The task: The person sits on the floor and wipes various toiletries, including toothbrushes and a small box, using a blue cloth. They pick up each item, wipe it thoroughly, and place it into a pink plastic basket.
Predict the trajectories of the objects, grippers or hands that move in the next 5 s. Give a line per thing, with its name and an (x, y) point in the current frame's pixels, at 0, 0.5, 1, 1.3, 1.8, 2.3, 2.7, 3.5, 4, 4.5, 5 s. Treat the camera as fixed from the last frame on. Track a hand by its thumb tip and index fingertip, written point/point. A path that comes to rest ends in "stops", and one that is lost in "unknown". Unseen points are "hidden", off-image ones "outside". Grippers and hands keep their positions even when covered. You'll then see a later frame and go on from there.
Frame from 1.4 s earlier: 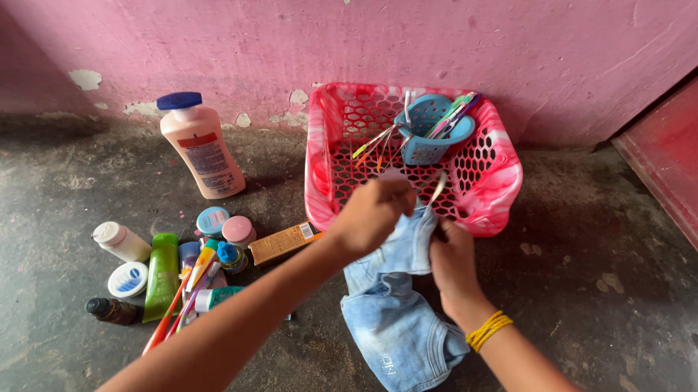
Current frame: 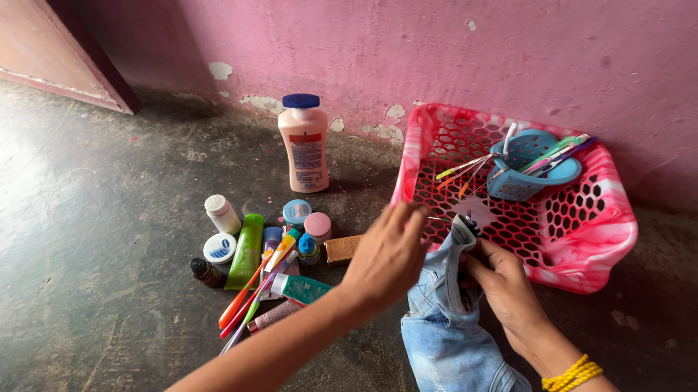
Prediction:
blue denim cloth: (453, 321) (455, 327) (462, 337) (455, 329) (460, 345) (479, 346) (469, 330) stops
thin metal tongue cleaner: (438, 219) hidden hidden hidden (482, 248) (474, 231) (483, 235) (559, 213) (514, 176) (476, 188) (476, 188)
left hand: (428, 245)/(425, 214) (449, 212)/(439, 230) (461, 262)/(457, 267) (462, 246)/(452, 259) (470, 264)/(457, 278) (457, 245)/(451, 255) (467, 244)/(455, 263) (414, 186)/(418, 157) (408, 178)/(420, 157) (413, 193)/(418, 159) (368, 232)/(378, 196)
right hand: (462, 257)/(448, 253) (489, 245)/(487, 240) (497, 250)/(496, 241) (493, 254)/(489, 249) (491, 266)/(493, 260) (558, 332)/(556, 308) (498, 278)/(497, 246) (573, 199)/(572, 192) (504, 188)/(509, 175) (516, 212)/(525, 186) (549, 310)/(548, 300)

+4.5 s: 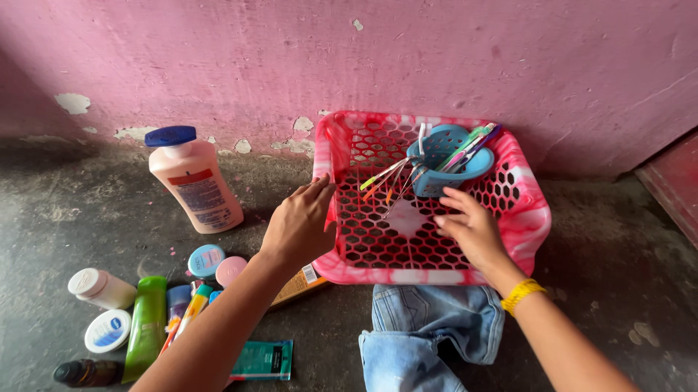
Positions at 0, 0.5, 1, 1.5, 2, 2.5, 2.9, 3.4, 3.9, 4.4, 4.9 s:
blue denim cloth: (425, 335) (425, 335) (418, 361) (393, 369) (395, 366) (400, 366) (396, 383) (393, 375) (395, 373) (401, 379) (397, 372)
orange toothbrush: (169, 339) (169, 339) (169, 339) (176, 322) (183, 305) (343, 300) (351, 280) (362, 287) (368, 275) (359, 241) (350, 234)
left hand: (332, 223)/(330, 184) (286, 280)/(290, 236) (142, 362)/(142, 362) (160, 362)/(158, 351) (151, 354)/(149, 343) (332, 300)/(330, 302) (345, 279)/(342, 290) (359, 287)/(351, 297) (363, 276)/(354, 287) (366, 254)/(356, 266) (350, 241)/(346, 252)
right hand: (441, 220)/(445, 191) (488, 309)/(486, 298) (425, 320)/(418, 310) (340, 307)/(311, 274) (363, 285)/(353, 270) (387, 301)/(385, 255) (362, 303)/(355, 294) (379, 320)/(408, 280) (407, 295)/(371, 278) (370, 288)/(382, 286) (345, 291)/(371, 284)

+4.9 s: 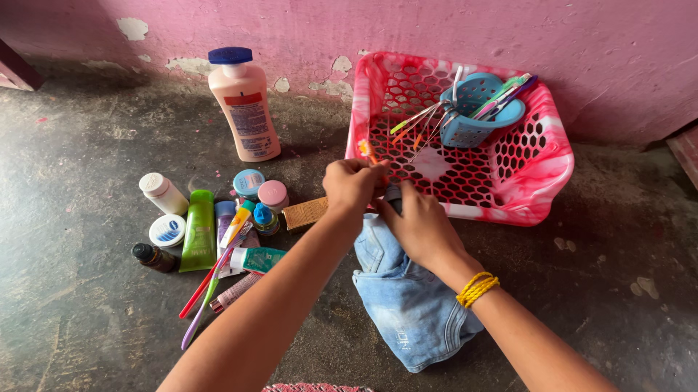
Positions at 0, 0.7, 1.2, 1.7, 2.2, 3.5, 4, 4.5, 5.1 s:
blue denim cloth: (412, 292) (415, 296) (422, 278) (419, 301) (416, 294) (424, 283) (424, 284) (431, 294) (448, 281)
orange toothbrush: (378, 170) (395, 182) (388, 185) (430, 210) (418, 217) (404, 208) (399, 216) (415, 219) (418, 216)
left hand: (384, 163)/(379, 174) (405, 191)/(408, 204) (368, 208)/(380, 218) (414, 229)/(414, 223) (406, 225)/(401, 238) (394, 216)/(392, 212) (394, 231)/(391, 213) (412, 233)/(404, 217) (406, 235)/(400, 219)
right hand: (378, 203)/(400, 201) (396, 222)/(416, 211) (444, 218)/(441, 209) (425, 216)/(415, 226) (430, 210)/(431, 177) (450, 186)/(457, 187) (443, 191)/(450, 189) (443, 191)/(449, 190) (493, 176)/(504, 178)

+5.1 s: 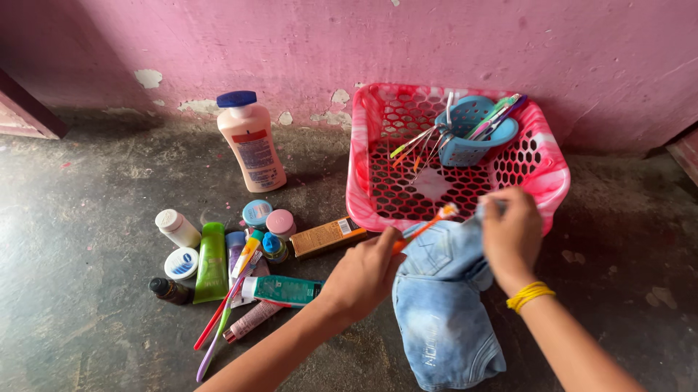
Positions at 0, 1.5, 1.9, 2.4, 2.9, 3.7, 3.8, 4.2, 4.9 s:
blue denim cloth: (447, 299) (427, 310) (430, 299) (430, 302) (434, 304) (424, 305) (420, 304) (414, 301) (409, 305)
orange toothbrush: (411, 237) (390, 229) (399, 224) (397, 221) (406, 231) (414, 211) (415, 212) (420, 228) (394, 224)
left hand: (401, 257)/(395, 241) (395, 230)/(388, 224) (393, 238)/(387, 222) (387, 233)/(389, 213) (374, 242)/(395, 225) (411, 231)/(409, 223) (409, 231)/(407, 222) (396, 212)/(398, 208) (380, 182)/(383, 190)
right hand: (482, 193)/(493, 195) (402, 206)/(416, 204) (432, 189)/(445, 191) (416, 198)/(430, 197) (443, 202)/(454, 204) (442, 201)/(439, 207) (422, 207)/(418, 209) (412, 210)/(403, 208) (388, 215)/(376, 223)

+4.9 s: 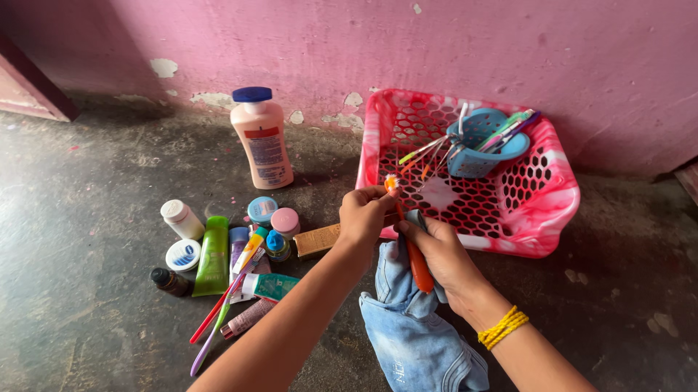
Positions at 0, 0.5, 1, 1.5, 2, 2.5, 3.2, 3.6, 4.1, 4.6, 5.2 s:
blue denim cloth: (418, 316) (411, 316) (417, 317) (420, 318) (410, 326) (420, 321) (429, 317) (436, 321) (440, 322) (432, 327) (431, 335)
orange toothbrush: (408, 233) (384, 215) (392, 213) (376, 212) (379, 210) (409, 226) (349, 235) (418, 251) (413, 246) (416, 232) (434, 232)
left hand: (397, 190)/(399, 198) (366, 177)/(373, 183) (393, 202)/(399, 214) (372, 194)/(378, 203) (392, 209)/(391, 219) (417, 225)/(408, 231) (354, 218)/(359, 224) (408, 260)/(411, 254) (416, 254)/(423, 229) (400, 242)/(404, 227) (407, 252)/(418, 231)
right hand: (403, 224)/(390, 231) (394, 248)/(394, 255) (406, 248)/(398, 241) (424, 267)/(408, 246) (399, 251)/(403, 203) (401, 257)/(410, 252) (451, 235)/(445, 224) (457, 225)/(449, 198) (454, 236)/(445, 204) (446, 240)/(439, 207) (438, 248)/(428, 216)

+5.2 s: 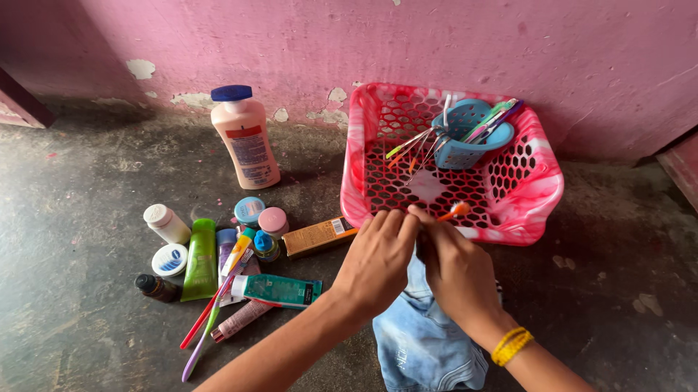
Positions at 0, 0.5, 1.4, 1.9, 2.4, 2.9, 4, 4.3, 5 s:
blue denim cloth: (429, 327) (433, 329) (436, 316) (437, 314) (432, 315) (431, 318) (420, 326) (420, 327) (460, 297)
orange toothbrush: (428, 223) (436, 226) (412, 235) (415, 247) (427, 242) (411, 236) (427, 247) (427, 261) (378, 189)
left hand: (401, 245)/(411, 223) (408, 250)/(410, 235) (395, 246)/(394, 234) (404, 262)/(408, 245) (423, 261)/(416, 246) (421, 247)/(400, 233) (430, 262)/(425, 239) (425, 278)/(427, 259) (417, 245)/(415, 235)
right hand: (432, 239)/(421, 208) (431, 234)/(425, 207) (437, 226)/(442, 216) (466, 218)/(466, 201) (470, 211)/(463, 205) (451, 222)/(443, 205) (433, 214)/(437, 231) (430, 230)/(434, 238) (504, 258)/(508, 240)

